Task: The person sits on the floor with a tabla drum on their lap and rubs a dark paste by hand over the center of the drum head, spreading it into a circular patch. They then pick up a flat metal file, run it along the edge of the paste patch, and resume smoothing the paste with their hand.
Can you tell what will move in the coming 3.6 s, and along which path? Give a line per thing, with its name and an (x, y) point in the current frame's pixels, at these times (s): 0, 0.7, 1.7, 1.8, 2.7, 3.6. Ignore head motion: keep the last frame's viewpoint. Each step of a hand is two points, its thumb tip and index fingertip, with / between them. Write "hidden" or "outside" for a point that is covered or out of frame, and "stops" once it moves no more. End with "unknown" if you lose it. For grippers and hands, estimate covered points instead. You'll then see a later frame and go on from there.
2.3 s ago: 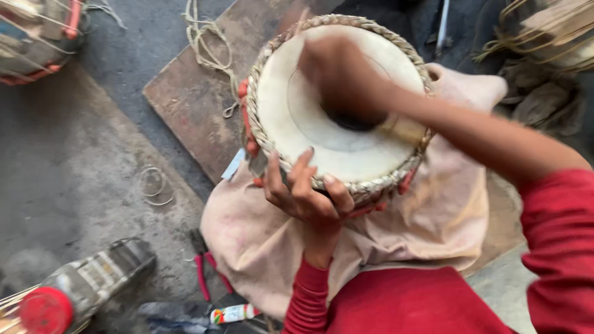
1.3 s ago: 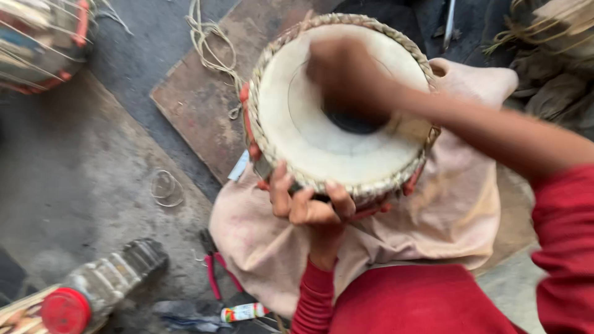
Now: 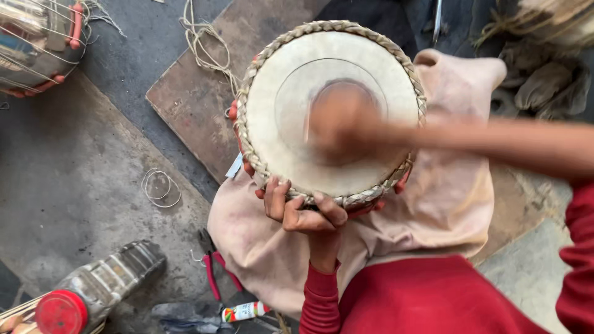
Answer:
tabla drum with cream head and black center patch: (330, 116) (322, 132) (313, 132) (312, 132) (312, 137) (299, 132)
left hand: (323, 196)/(305, 199) (311, 205)/(291, 198) (330, 177)/(317, 177) (328, 171)/(323, 175) (322, 112)/(319, 111) (275, 94)/(275, 89)
right hand: (304, 142)/(300, 124) (311, 90)/(311, 60) (398, 82)/(407, 58) (396, 98)/(411, 69) (405, 126)/(408, 98) (387, 121)/(390, 95)

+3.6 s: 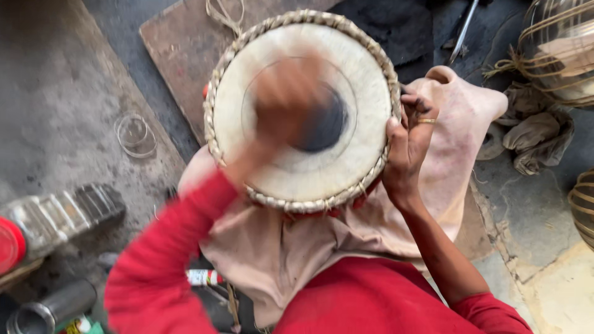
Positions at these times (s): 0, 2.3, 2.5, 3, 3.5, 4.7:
tabla drum with cream head and black center patch: (303, 111) (291, 94) (283, 98) (291, 105) stops
left hand: (289, 65)/(290, 59) outside (326, 38)/(325, 38) (289, 1)/(283, 12) (325, 46)/(323, 46) (297, 35)/(289, 24)
right hand: (392, 123)/(403, 98) (374, 103)/(390, 79) (373, 107)/(391, 87) (372, 120)/(389, 97) (371, 124)/(387, 102) (367, 124)/(385, 103)

